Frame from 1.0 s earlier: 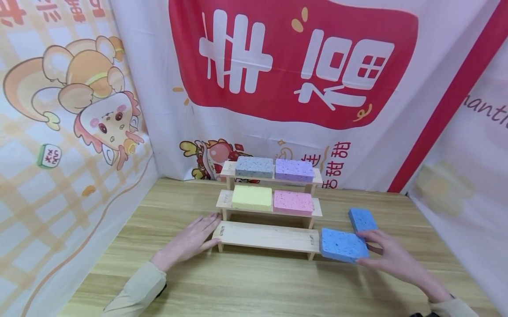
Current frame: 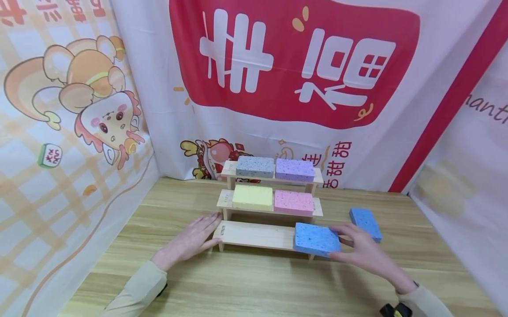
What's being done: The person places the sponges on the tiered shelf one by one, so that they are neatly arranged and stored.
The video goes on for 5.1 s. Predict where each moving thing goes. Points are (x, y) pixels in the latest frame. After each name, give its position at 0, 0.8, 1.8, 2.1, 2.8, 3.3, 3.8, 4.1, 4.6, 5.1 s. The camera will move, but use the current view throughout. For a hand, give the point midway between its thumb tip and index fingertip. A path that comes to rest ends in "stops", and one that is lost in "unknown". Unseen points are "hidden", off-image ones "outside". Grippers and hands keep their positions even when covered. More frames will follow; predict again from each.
speckled blue sponge: (317, 240) (290, 237) (264, 234) (256, 233) (250, 232) stops
right hand: (323, 239) (296, 237) (271, 233) (263, 232) (257, 231) (256, 231) (255, 230) (256, 230) (266, 232) (281, 234)

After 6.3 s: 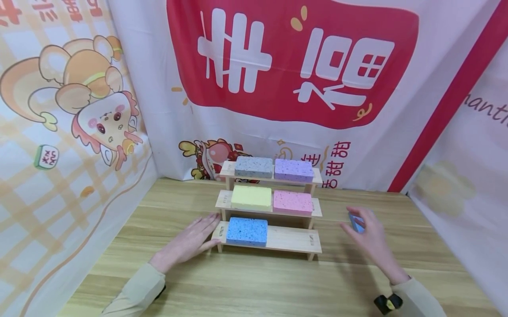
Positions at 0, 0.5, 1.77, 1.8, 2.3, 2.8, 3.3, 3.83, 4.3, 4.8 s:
blue sponge: (360, 223) (360, 223) (364, 225) (364, 225) (364, 225) (363, 225) (363, 225) (360, 225) (358, 231) (355, 239)
right hand: (338, 215) (353, 214) (362, 225) (361, 225) (361, 225) (362, 225) (363, 225) (360, 227) (359, 234) (354, 241)

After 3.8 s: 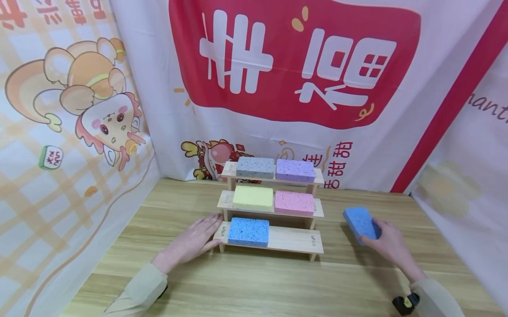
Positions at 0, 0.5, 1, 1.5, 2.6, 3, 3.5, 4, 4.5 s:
blue sponge: (362, 225) (360, 232) (356, 239) (346, 241) (304, 242) (297, 241) (295, 241) stops
right hand: (362, 227) (361, 234) (356, 242) (345, 243) (305, 242) (298, 240) (295, 240) stops

